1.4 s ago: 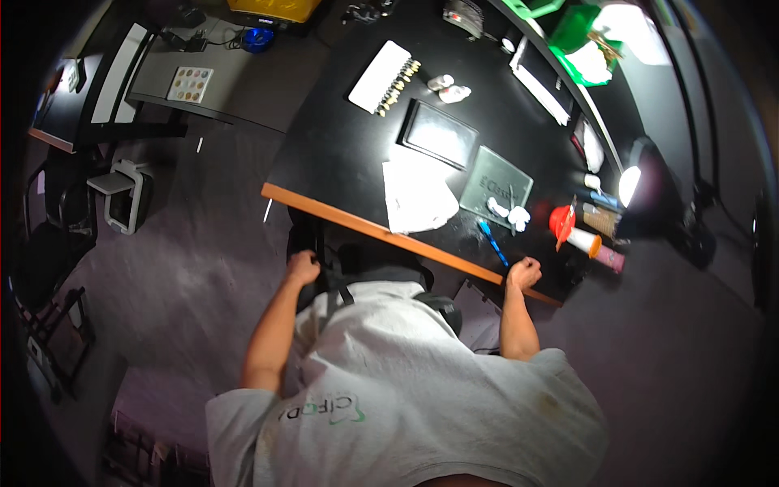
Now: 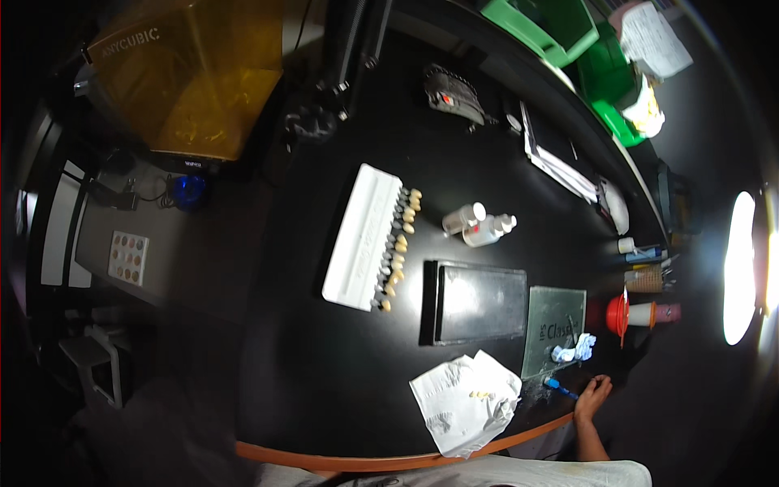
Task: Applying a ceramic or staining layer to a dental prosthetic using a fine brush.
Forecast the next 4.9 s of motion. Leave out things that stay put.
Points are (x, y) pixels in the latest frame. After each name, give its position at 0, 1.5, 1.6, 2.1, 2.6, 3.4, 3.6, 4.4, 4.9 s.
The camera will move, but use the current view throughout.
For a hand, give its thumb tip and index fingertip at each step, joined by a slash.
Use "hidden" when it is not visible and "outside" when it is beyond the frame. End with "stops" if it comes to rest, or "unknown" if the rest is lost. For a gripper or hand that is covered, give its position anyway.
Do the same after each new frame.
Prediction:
lavender-white dental arch model: (562, 354) (562, 354) (562, 354) (557, 356) (557, 349) (568, 346) (566, 353) (583, 356) (585, 360)
left hand: (353, 318)/(341, 304) (429, 471)/(420, 469) (478, 486)/outside (569, 322)/(550, 336) (558, 320)/(540, 333) (543, 335)/(553, 321) (547, 362)/(582, 332) (553, 346)/(564, 326) (557, 350)/(570, 329)
right hand: (592, 380)/(596, 377) (597, 299)/(597, 289) (580, 306)/(580, 296) (549, 342)/(551, 328) (547, 343)/(551, 328) (552, 338)/(555, 327) (551, 345)/(552, 334) (575, 353)/(574, 336) (575, 355)/(577, 337)

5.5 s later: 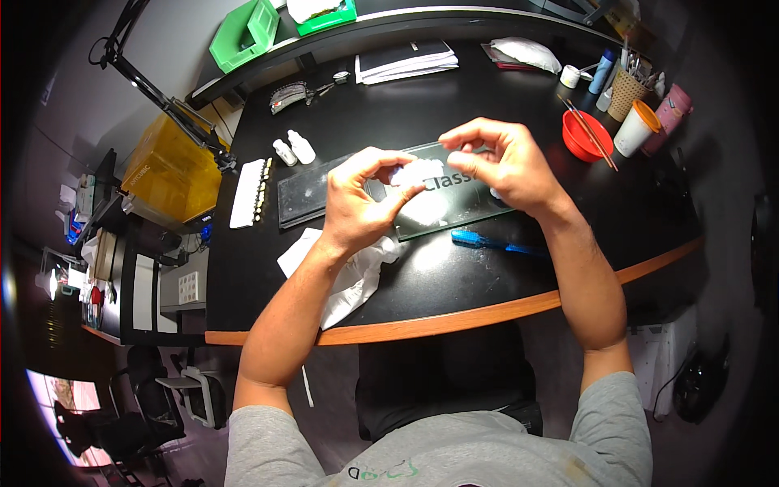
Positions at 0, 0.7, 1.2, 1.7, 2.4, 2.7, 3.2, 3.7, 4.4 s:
lavender-white dental arch model: (417, 173) (417, 172) (412, 170) (408, 168) (407, 163) (404, 161) (407, 165) stops
blue-white dental arch model: (508, 181) (508, 181) (508, 181) (511, 172) (531, 164) stops
metal scalpel: (503, 186) (503, 186) (503, 186) (503, 186) (503, 186) (503, 185) (482, 186) (485, 189) (473, 151)
left hand: (418, 188)/(411, 162) (420, 187)/(411, 160) (418, 183)/(409, 159) (412, 180)/(403, 159) (410, 176)/(401, 153) (407, 174)/(399, 153) (412, 178)/(405, 156) stops
right hand: (447, 162)/(440, 143) (447, 166)/(442, 155) (511, 159)/(500, 144) (516, 164)/(514, 158) (537, 151)/(523, 134) (516, 174)/(505, 162) (505, 181)/(501, 170) (500, 180)/(502, 173) (494, 147)/(489, 146)

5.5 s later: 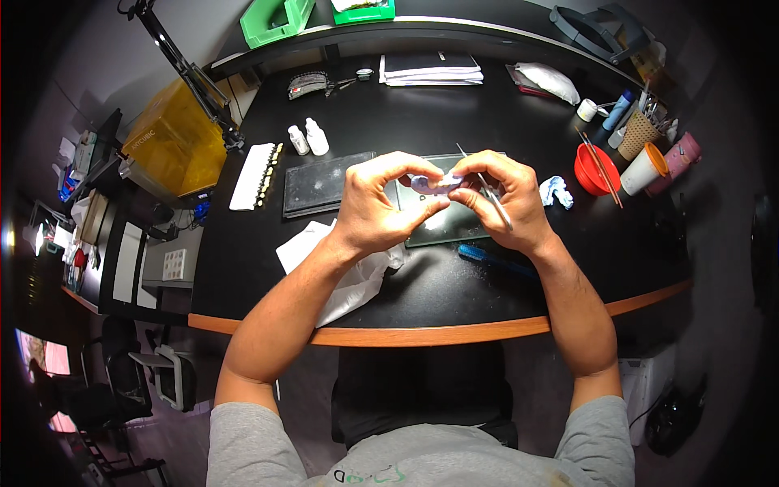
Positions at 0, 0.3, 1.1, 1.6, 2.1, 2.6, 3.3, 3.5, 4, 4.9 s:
metal scalpel: (487, 189) (489, 188) (507, 169) (482, 175) (486, 177) (493, 182) (495, 164) (490, 171) (484, 175) (499, 181)
small ivory dental prosthetic: hidden hidden hidden hidden hidden hidden hidden hidden (451, 187) (471, 192)
left hand: (440, 197)/(434, 177) (441, 196)/(435, 161) (434, 191)/(426, 158) (433, 190)/(427, 162) (436, 192)/(428, 162) (440, 190)/(437, 162) (440, 196)/(434, 168) (443, 199)/(431, 172) (443, 195)/(431, 174) (434, 191)/(418, 167)
right hand: (452, 192)/(455, 176) (458, 190)/(460, 178) (513, 145)/(478, 156) (460, 176)/(457, 174) (460, 178)/(460, 172) (462, 166)/(453, 180) (470, 160)/(462, 169) (458, 181)/(460, 182) (459, 193)/(454, 185) (475, 177)/(483, 183)

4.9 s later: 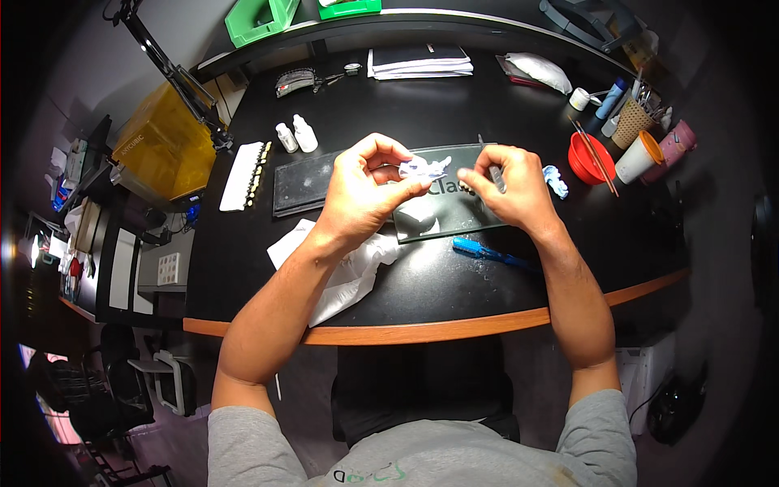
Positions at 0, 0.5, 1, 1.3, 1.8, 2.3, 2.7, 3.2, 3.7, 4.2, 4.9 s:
lavender-white dental arch model: (425, 168) (425, 164) (417, 157) (418, 157) (415, 151) stops
metal scalpel: (493, 172) (491, 169) (474, 191) (475, 194) (477, 184) (486, 177) (470, 186) (476, 184) (479, 171) (472, 183) (476, 178)
left hand: (426, 183)/(409, 160) (424, 181)/(405, 159) (419, 174)/(400, 155) (420, 174)/(400, 155) (419, 173)/(398, 156) (418, 169)/(397, 154) (414, 169)/(397, 154) (415, 169)/(397, 155) (414, 166)/(391, 151) stops
right hand: (468, 169)/(477, 175) (473, 161)/(469, 146) (463, 186)/(458, 177) (461, 189)/(456, 178) (456, 187)/(457, 176) (467, 175)/(464, 163) (452, 186)/(450, 172) (453, 185)/(451, 172) (463, 174)/(458, 163) (452, 185)/(453, 172) (458, 178)/(455, 166)

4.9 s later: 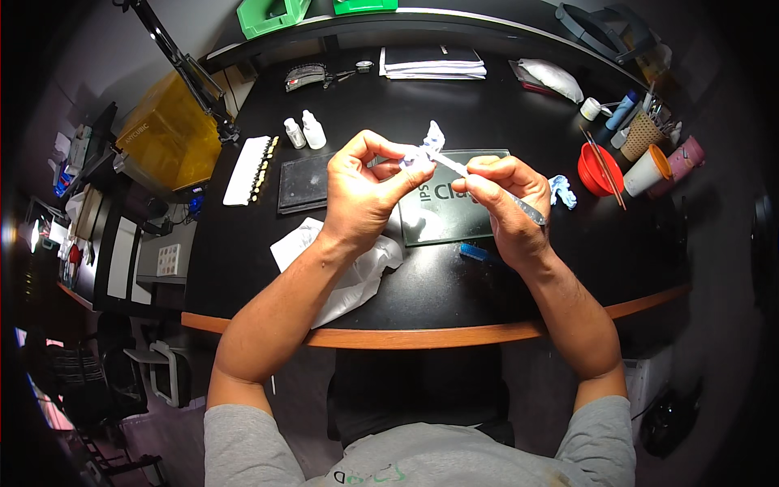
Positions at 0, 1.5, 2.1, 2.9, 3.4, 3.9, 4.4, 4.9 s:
lavender-white dental arch model: (425, 149) (434, 167) (428, 166) (442, 182) (439, 178) (424, 165) (434, 171) (441, 179)
metal scalpel: (489, 186) (505, 198) (492, 182) stops
blue toothbrush: (492, 258) (492, 258) (508, 265) (493, 245) (495, 244) (495, 267) stops
small ivory dental prosthetic: hidden (475, 190) (475, 190) (475, 190) (475, 190) (475, 190) (473, 188) (477, 158)
left hand: (424, 168)/(401, 154) (411, 185)/(414, 178) (410, 182)/(412, 177) (432, 206)/(426, 197) (433, 198)/(419, 190) (423, 185)/(410, 177) (432, 188)/(423, 172) (435, 187)/(422, 158)
right hand: (469, 185)/(467, 172) (504, 189)/(495, 183) (482, 248)/(487, 230) (459, 208)/(462, 200) (458, 209)/(463, 201) (474, 237)/(473, 229) (482, 191)/(479, 185) (480, 168)/(481, 164)

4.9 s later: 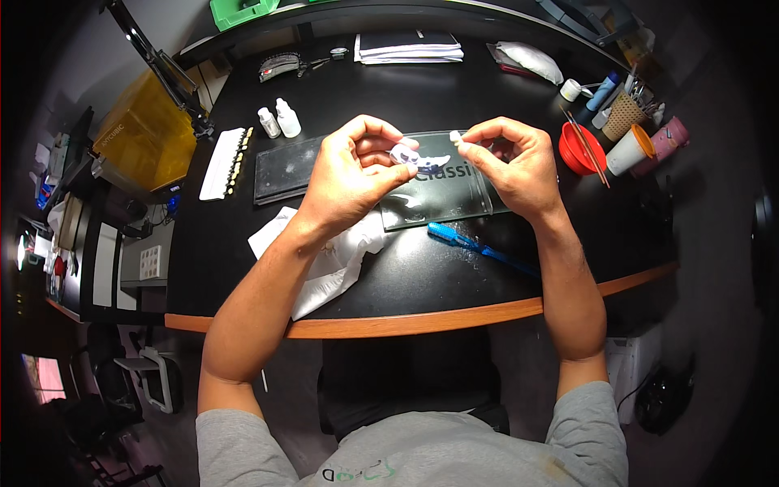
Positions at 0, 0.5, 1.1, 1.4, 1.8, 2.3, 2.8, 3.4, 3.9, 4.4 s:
small ivory dental prosthetic: (455, 138) (434, 166) hidden hidden hidden hidden hidden hidden hidden hidden
left hand: (413, 168)/(399, 139) (421, 179)/(416, 150) (419, 172)/(418, 145) (424, 184)/(424, 151) stops
right hand: (459, 147)/(460, 143) (438, 173)/(437, 166) (432, 189)/(432, 160) stops

